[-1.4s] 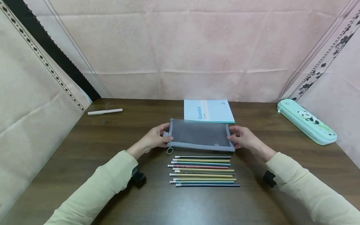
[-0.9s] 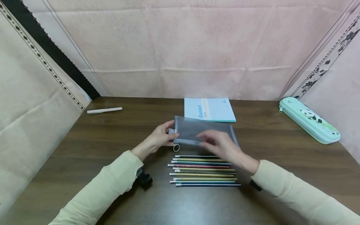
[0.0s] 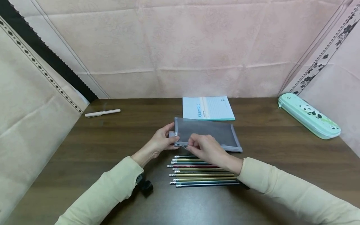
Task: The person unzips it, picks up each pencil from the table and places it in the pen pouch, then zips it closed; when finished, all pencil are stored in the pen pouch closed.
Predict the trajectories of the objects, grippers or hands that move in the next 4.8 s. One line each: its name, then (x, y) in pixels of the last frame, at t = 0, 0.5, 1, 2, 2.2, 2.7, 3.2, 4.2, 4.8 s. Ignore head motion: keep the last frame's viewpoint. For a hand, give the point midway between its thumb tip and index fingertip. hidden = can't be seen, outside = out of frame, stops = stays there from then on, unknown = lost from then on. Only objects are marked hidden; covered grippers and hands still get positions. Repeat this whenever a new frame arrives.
gray mesh pen pouch: (207, 133) (202, 131) (198, 130) (203, 137) (205, 136) (205, 137) (210, 140) (247, 158) (247, 156)
dark pencil: (187, 156) (187, 156) (187, 156) (187, 156) (187, 156) (187, 156) (192, 156) (203, 156) (195, 143)
left hand: (176, 130) (173, 130) (167, 129) (172, 133) (170, 131) (197, 151) (208, 151) (197, 155) (191, 149)
right hand: (187, 150) (217, 146) (241, 143) (232, 136) (233, 136) (234, 138) (232, 136) (240, 143) (241, 140)

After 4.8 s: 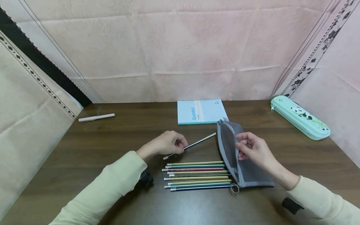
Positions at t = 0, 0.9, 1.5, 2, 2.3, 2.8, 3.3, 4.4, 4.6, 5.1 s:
dark pencil: (190, 146) (226, 153) hidden hidden hidden hidden hidden hidden hidden hidden
yellow pencil: (195, 163) (195, 163) (195, 163) (195, 163) (191, 159) (202, 151) (226, 152) hidden hidden hidden
teal pencil: (195, 166) (195, 166) (195, 166) (195, 166) (195, 166) (195, 166) (195, 166) (195, 166) (192, 166) (190, 151)
left hand: (185, 151) (226, 150) (214, 151) (190, 162) (185, 160) (202, 153) (226, 149) (192, 165) (189, 164) (189, 153)

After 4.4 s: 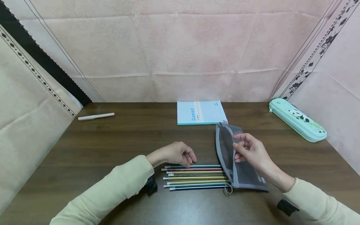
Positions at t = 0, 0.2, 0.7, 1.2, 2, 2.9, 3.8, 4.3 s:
teal pencil: (195, 166) (193, 164) (191, 151) (222, 152) (232, 157) hidden hidden hidden
red pencil: (192, 169) (192, 169) (192, 169) (192, 169) (192, 169) (192, 169) (186, 161) (218, 154)
left hand: (191, 165) (189, 164) (188, 153) (221, 148) (217, 149) (223, 154) (187, 161) (219, 148)

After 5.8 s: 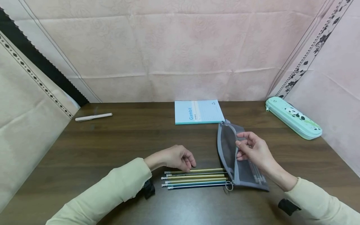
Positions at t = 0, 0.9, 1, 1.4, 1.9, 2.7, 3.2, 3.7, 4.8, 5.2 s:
yellow pencil: (195, 171) (204, 150) (212, 150) (228, 152) hidden hidden hidden hidden hidden hidden
black pencil: (196, 174) (196, 174) (196, 174) (196, 174) (196, 174) (196, 174) (190, 159) (219, 151) hidden hidden
left hand: (191, 170) (203, 152) (211, 150) (227, 147) (226, 149) (194, 172) (189, 161) (219, 147) (220, 151) (199, 172)

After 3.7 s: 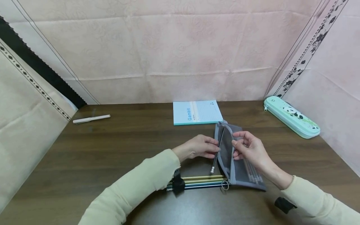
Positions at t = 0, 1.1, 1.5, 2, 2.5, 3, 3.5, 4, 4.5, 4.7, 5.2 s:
yellow pencil: (200, 178) (200, 178) (200, 178) (190, 172) (190, 162) (219, 152) (229, 149) hidden hidden hidden hidden
yellow pencil: (201, 181) (201, 181) (201, 181) (201, 181) (201, 181) (201, 181) (201, 181) (201, 181) (201, 181) (201, 181) (192, 175)
left hand: (218, 147) (219, 151) (198, 173) (192, 173) (193, 162) (220, 147) (228, 144) (218, 156) (197, 178) (195, 179) (190, 176)

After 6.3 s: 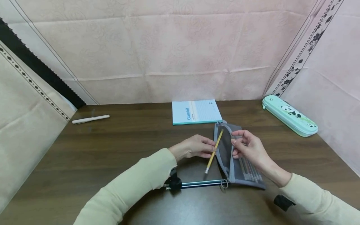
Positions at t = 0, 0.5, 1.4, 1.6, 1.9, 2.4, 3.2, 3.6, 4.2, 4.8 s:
yellow pencil: (214, 152) (228, 150) hidden hidden hidden hidden hidden hidden hidden hidden
teal pencil: (199, 183) (199, 183) (199, 183) (199, 183) (192, 179) (191, 161) (226, 152) (229, 150) hidden hidden
left hand: (215, 148) (227, 144) (200, 176) (196, 179) (194, 180) (194, 160) (226, 144) (228, 142) (217, 158) (197, 186)

